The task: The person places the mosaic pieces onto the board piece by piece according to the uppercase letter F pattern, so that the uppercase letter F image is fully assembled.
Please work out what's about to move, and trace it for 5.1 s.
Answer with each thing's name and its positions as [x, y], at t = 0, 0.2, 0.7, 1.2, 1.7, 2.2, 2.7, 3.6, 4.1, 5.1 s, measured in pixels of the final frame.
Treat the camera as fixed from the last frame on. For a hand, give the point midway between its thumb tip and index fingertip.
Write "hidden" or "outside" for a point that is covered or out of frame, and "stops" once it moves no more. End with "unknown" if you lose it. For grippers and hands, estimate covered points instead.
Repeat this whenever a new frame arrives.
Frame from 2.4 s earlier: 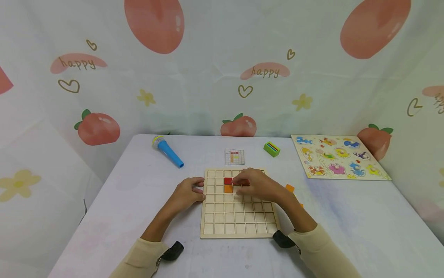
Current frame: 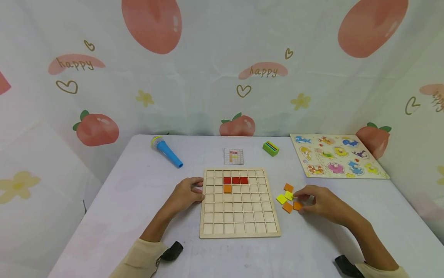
orange square tile: [298, 206] [298, 206] [299, 206] [299, 206] [294, 202] [283, 199] [272, 197] [250, 196] [239, 198] [229, 197]
right hand: [295, 207] [296, 208] [297, 210] [296, 209] [293, 205] [282, 202] [270, 198] [248, 198] [237, 200] [226, 200]

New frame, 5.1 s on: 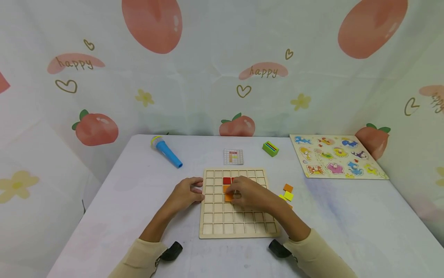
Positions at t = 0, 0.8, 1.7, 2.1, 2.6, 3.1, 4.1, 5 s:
right hand: [226, 200] [224, 201] [249, 194] [264, 190] [279, 185] [285, 186] [288, 190] [288, 190]

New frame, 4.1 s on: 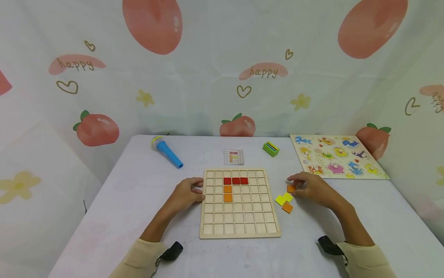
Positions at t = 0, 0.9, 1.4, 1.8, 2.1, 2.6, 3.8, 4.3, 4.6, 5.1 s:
orange square tile: [291, 188] [289, 188] [283, 189] [276, 191] [269, 192] [256, 196] [235, 201] [229, 205] stops
right hand: [289, 190] [288, 190] [282, 191] [276, 193] [268, 195] [254, 199] [231, 206] [226, 207] stops

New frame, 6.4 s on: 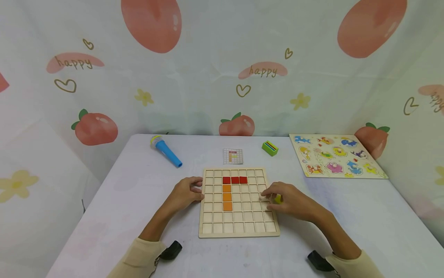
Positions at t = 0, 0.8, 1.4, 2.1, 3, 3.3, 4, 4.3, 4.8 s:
orange square tile: [288, 207] [288, 207] [287, 207] [288, 209] [286, 208] [280, 205] [265, 204] [257, 205] [244, 208]
right hand: [263, 204] [278, 205] [282, 208] [285, 211] [284, 211] [280, 207] [262, 208] [253, 209] [240, 212]

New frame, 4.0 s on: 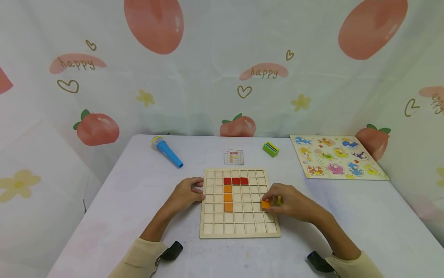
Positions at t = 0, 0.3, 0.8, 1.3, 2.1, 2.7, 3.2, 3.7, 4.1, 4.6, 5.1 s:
orange square tile: [266, 205] [257, 205] [245, 208] [236, 211] [229, 216] stops
right hand: [263, 208] [254, 210] [241, 212] [232, 216] [225, 219] [229, 218] [242, 211] [260, 208] [270, 204] [281, 199] [286, 197]

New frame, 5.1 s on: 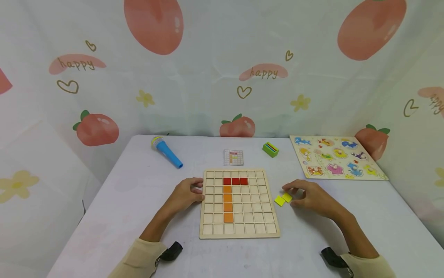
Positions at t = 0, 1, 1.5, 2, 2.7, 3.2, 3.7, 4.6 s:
yellow square tile: [287, 198] [289, 199] [288, 196] [279, 194] [260, 195] [247, 197] [239, 198] [236, 197]
right hand: [286, 197] [288, 201] [286, 198] [278, 196] [258, 197] [245, 199] [238, 200] [235, 200]

